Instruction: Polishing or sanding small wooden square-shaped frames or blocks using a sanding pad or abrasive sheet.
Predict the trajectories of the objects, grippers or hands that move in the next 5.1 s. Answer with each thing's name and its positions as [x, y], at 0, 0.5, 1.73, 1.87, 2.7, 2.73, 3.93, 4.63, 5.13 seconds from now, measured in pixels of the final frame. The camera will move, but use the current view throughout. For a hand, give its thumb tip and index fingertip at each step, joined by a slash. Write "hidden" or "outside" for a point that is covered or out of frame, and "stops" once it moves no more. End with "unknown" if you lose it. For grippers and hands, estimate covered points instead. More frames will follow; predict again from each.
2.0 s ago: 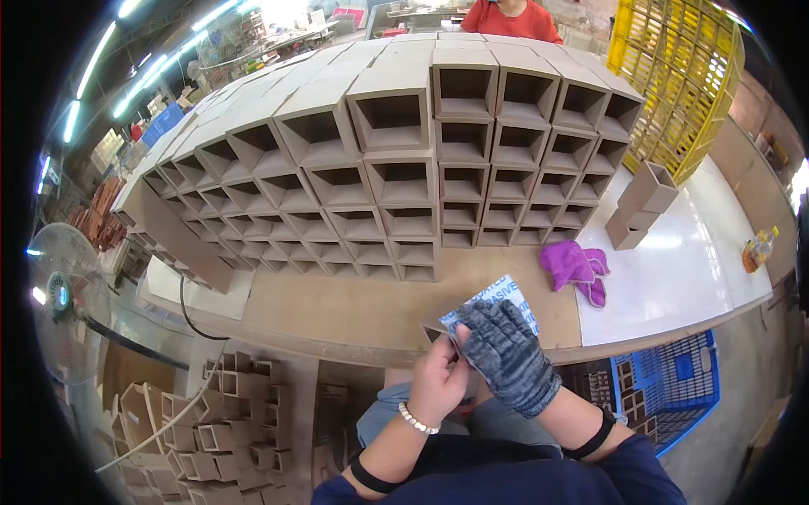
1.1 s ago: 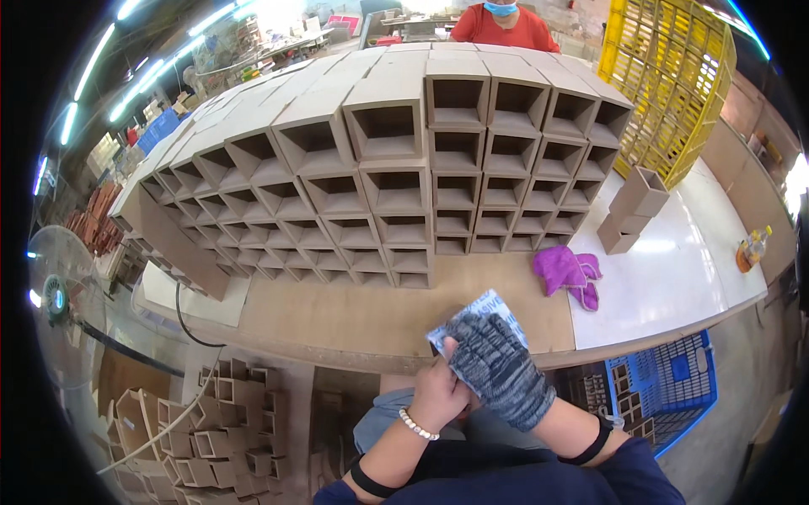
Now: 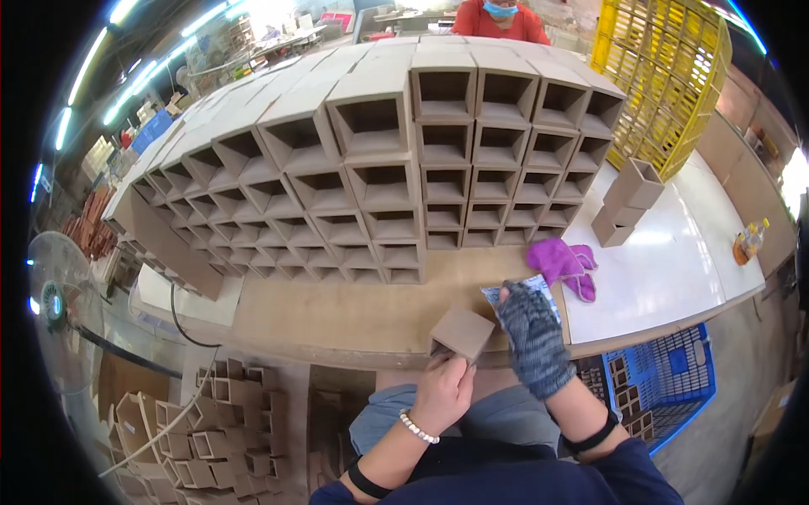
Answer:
small square wooden box: [461, 336] [451, 335] [449, 333] [444, 334] [459, 344] [456, 344] [454, 338] [444, 343] [455, 336]
blue and white sandpaper sheet: [521, 300] [504, 306] [517, 324] [510, 329] [545, 306] [537, 309] [513, 310] [489, 332] [521, 294]
left hand: [470, 373]/[470, 358] [464, 359]/[457, 353] [466, 369]/[459, 353] [469, 371]/[461, 348] [476, 368]/[477, 353] [475, 367]/[476, 353] [470, 365]/[465, 361] [472, 366]/[459, 373] [465, 370]/[460, 357]
right hand: [505, 321]/[495, 302] [502, 330]/[510, 287] [482, 353]/[472, 332] [482, 353]/[475, 330] [506, 317]/[503, 304] [502, 321]/[498, 307] [496, 321]/[487, 302] [476, 336]/[469, 319] [497, 310]/[490, 288]

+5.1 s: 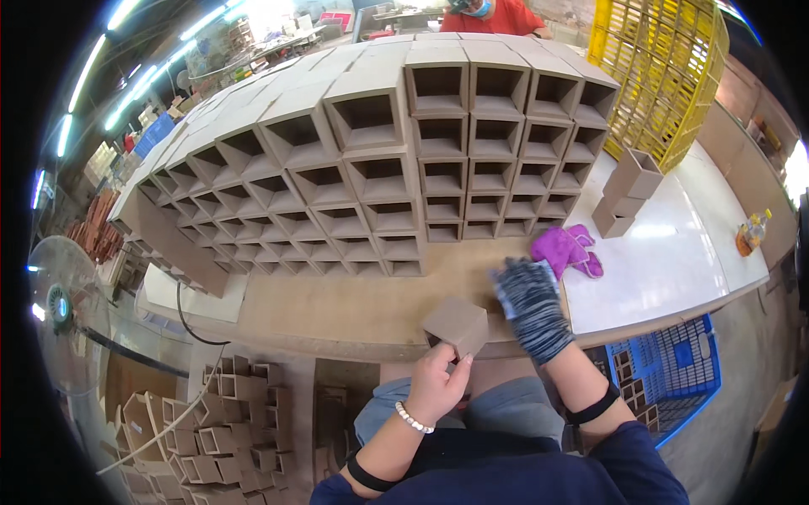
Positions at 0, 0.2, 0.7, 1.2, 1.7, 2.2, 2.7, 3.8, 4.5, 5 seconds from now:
small square wooden box: [456, 327] [445, 341] [453, 321] [435, 320] [452, 323] [436, 322] [453, 321] [430, 327] [425, 326] [445, 328]
blue and white sandpaper sheet: [521, 285] [525, 267] [521, 293] [474, 332] [517, 297] [471, 335] [516, 295] [475, 327] [468, 323] [510, 296]
left hand: [467, 360]/[462, 348] [442, 338]/[446, 325] [463, 353]/[457, 344] [460, 353]/[452, 352] [468, 355]/[460, 348] [464, 355]/[456, 357] [470, 352]/[459, 358] [461, 355]/[448, 359] [459, 354]/[447, 359] [464, 362]/[452, 344]
right hand: [498, 302]/[490, 280] [526, 302]/[528, 258] [487, 301]/[480, 280] [464, 335]/[454, 316] [488, 305]/[484, 289] [462, 344]/[454, 322] [498, 304]/[494, 282] [465, 329]/[458, 309] [455, 340]/[446, 321] [482, 312]/[478, 290]

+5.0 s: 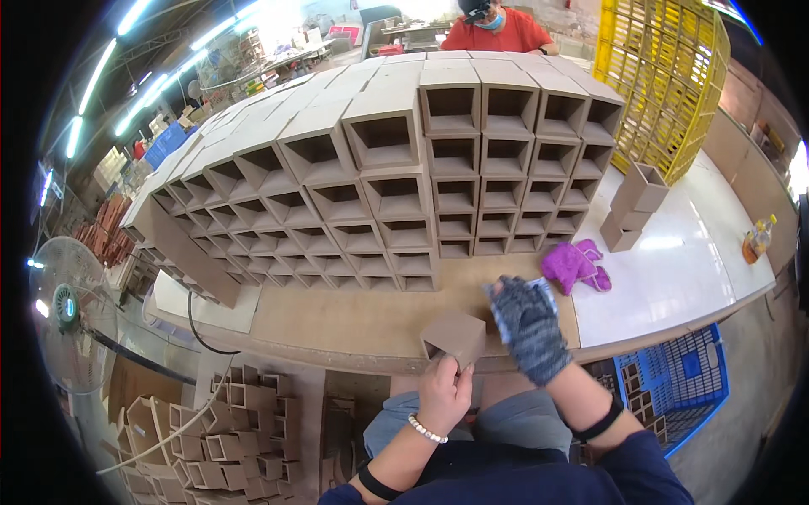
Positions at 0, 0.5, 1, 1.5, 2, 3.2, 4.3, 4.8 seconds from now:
small square wooden box: [454, 340] [436, 339] [451, 335] [441, 334] [442, 339] [458, 335] [430, 340] [431, 351]
blue and white sandpaper sheet: [518, 307] [482, 334] [509, 320] [491, 321] [491, 330] [522, 307] [473, 341] [523, 295]
left hand: [472, 373]/[461, 355] [470, 367]/[460, 371] [470, 366]/[459, 368] [469, 363]/[456, 368] [462, 369]/[457, 358] [472, 363]/[463, 362] [458, 366]/[449, 355] [379, 345]/[410, 327]
right hand: [490, 323]/[487, 302] [479, 340]/[469, 320] [491, 328]/[486, 306] [479, 333]/[471, 308] [484, 331]/[480, 312] [497, 315]/[490, 300] [467, 344]/[454, 324] [536, 311]/[514, 282]

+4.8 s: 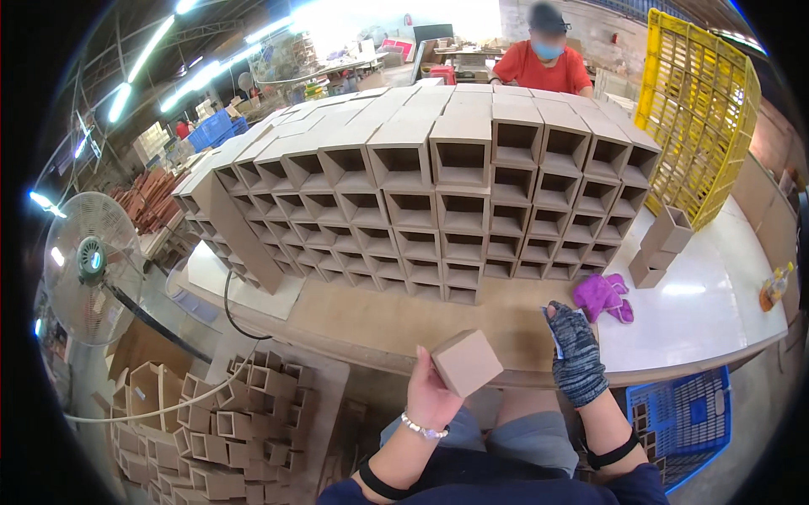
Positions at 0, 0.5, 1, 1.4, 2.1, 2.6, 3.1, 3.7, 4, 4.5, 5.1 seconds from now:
small square wooden box: [466, 362] [488, 370] [491, 378] [486, 392] [494, 395] [471, 383] [498, 396] [494, 395] [474, 385] [479, 374] [475, 375]
blue and white sandpaper sheet: [554, 322] [560, 337] [568, 339] [524, 367] [546, 337] [506, 378] [540, 330] [538, 341] [515, 332] [557, 313] [537, 327]
left hand: [419, 351]/[450, 338] [459, 365]/[479, 357] [470, 355]/[491, 353] [473, 362]/[491, 362] [473, 364]/[490, 373] [460, 364]/[473, 372] [482, 370]/[497, 374] [477, 365]/[491, 375] [457, 370]/[473, 366] [454, 395]/[467, 368] [450, 368]/[466, 360]
right hand: [563, 338]/[548, 308] [555, 348]/[549, 314] [563, 350]/[553, 327] [514, 399]/[497, 377] [522, 379]/[511, 354] [503, 398]/[492, 378] [522, 355]/[518, 342] [522, 363]/[516, 350] [514, 364]/[496, 344] [559, 350]/[555, 302] [511, 352]/[502, 323]

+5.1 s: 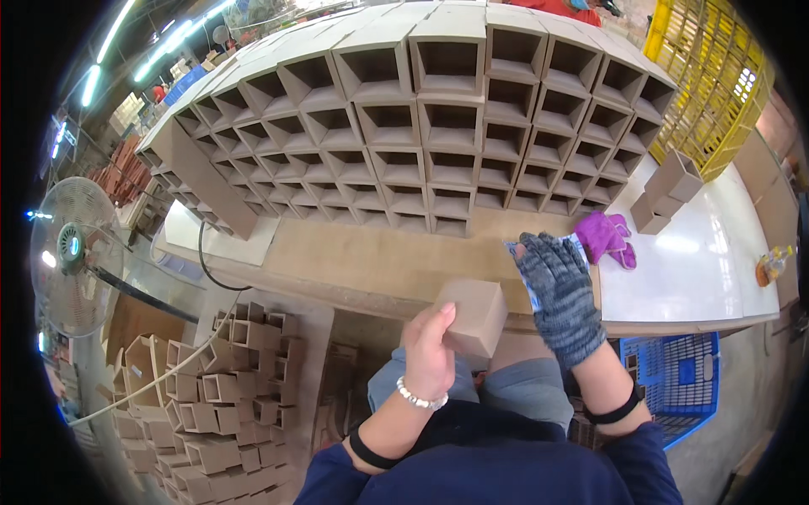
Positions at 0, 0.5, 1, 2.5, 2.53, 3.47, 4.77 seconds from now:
small square wooden box: [471, 317] [458, 309] [474, 330] [466, 302] [465, 300] [468, 325] [450, 325]
blue and white sandpaper sheet: [544, 264] [502, 326] [546, 258] [504, 321] [499, 324] [538, 274] [512, 307]
left hand: [442, 308]/[460, 298] [436, 326]/[462, 311] [435, 308]/[460, 299] [441, 306]/[459, 305] [438, 308]/[455, 308] [434, 309]/[451, 314] [417, 306]/[451, 296]
right hand: [513, 292]/[503, 257] [493, 348]/[471, 316] [510, 303]/[499, 270] [480, 364]/[459, 330] [478, 368]/[455, 339] [514, 308]/[499, 271] [513, 331]/[486, 298]

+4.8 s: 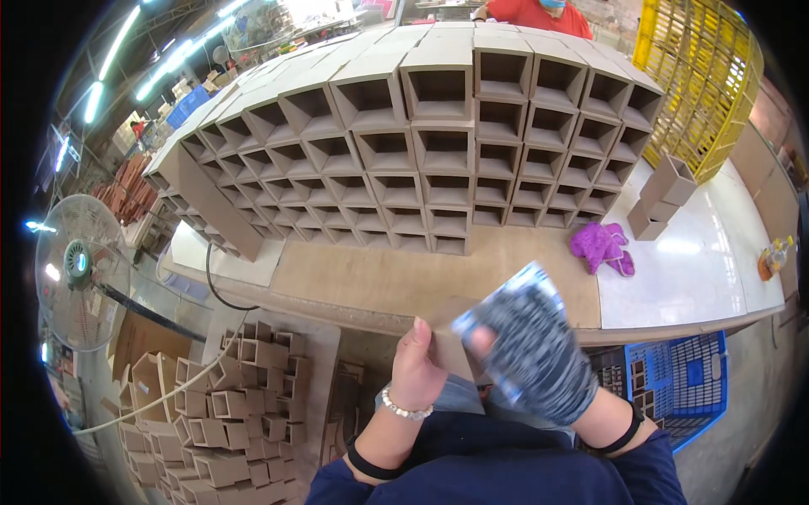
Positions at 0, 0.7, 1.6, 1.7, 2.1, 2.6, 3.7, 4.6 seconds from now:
small square wooden box: [451, 338] [456, 334] [465, 343] [462, 338] [470, 326] [479, 302] [670, 234] [673, 227]
blue and white sandpaper sheet: [508, 318] [498, 330] [548, 275] [554, 264] [548, 246] [545, 258] stops
left hand: [419, 322]/[452, 310] [435, 338]/[449, 321] [413, 317]/[454, 307] [404, 314]/[456, 304] [429, 324]/[458, 308] [482, 337]/[485, 327] [490, 311]/[488, 309] [496, 314]/[495, 313]
right hand: [511, 341]/[483, 311] [491, 351]/[479, 324] [540, 281]/[527, 254] [556, 274]/[533, 244] [546, 266]/[547, 219] [515, 355]/[501, 307] [683, 249]/[683, 241] [651, 188]/[686, 166]

